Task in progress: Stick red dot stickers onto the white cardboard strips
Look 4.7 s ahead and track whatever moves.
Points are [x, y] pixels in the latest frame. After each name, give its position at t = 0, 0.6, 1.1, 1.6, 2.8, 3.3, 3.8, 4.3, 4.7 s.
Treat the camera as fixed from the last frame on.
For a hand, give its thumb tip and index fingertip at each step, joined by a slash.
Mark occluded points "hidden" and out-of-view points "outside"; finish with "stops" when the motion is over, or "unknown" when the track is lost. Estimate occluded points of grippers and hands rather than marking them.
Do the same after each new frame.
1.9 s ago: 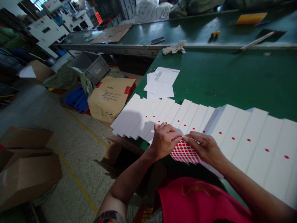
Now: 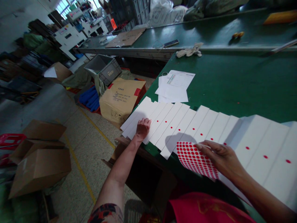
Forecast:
sheet of red dot stickers: [195, 159] [190, 151] [189, 151] [190, 154] [185, 154] [185, 152] [181, 144] [180, 147] [180, 147]
left hand: [149, 123]/[151, 123] [186, 149]/[184, 134] [187, 148]/[187, 141] [187, 144]/[186, 141] [143, 118]/[144, 118] [144, 118]/[145, 120] [168, 130]/[168, 128] [176, 136]/[175, 136] [175, 134]/[173, 136]
right hand: [197, 146]/[198, 153] [195, 145]/[194, 149] [193, 145]/[191, 145] [195, 145]/[192, 148] [189, 145]/[186, 148] [188, 142]/[186, 146] [184, 135]/[184, 139] [185, 138]/[180, 140] [183, 137]/[180, 140]

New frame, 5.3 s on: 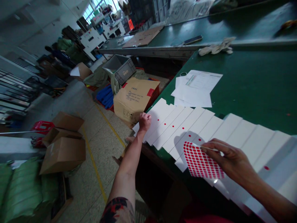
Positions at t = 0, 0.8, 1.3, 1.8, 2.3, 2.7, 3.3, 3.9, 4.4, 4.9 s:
sheet of red dot stickers: [201, 161] [200, 158] [194, 156] [197, 159] [198, 160] [198, 162] [199, 161] [200, 161] [201, 163] [208, 170]
left hand: [149, 116]/[150, 117] [155, 124]/[156, 123] [189, 147]/[190, 140] [189, 146]/[190, 144] [188, 142]/[189, 143] [187, 142]/[187, 145] [145, 113]/[147, 114] [148, 115]/[149, 116] [150, 122]/[150, 115] [158, 127]/[152, 117]
right hand: [204, 149]/[201, 152] [202, 146]/[201, 149] [199, 146]/[197, 148] [195, 145]/[191, 145] [196, 145]/[192, 149] [193, 145]/[190, 150] [197, 145]/[191, 147] [198, 145]/[194, 147] [200, 146]/[196, 150] [206, 152]/[203, 155]

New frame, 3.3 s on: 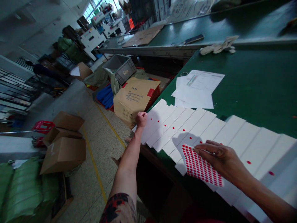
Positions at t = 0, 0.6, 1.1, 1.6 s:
sheet of red dot stickers: [200, 166] [201, 166] [203, 168] [210, 176]
left hand: [145, 114]/[147, 115] [148, 116]/[149, 117] [150, 123]/[150, 116] [158, 128]/[152, 118]
right hand: [198, 149]/[192, 151] [199, 148]/[195, 151] [201, 150]/[197, 154] [208, 157]/[205, 160]

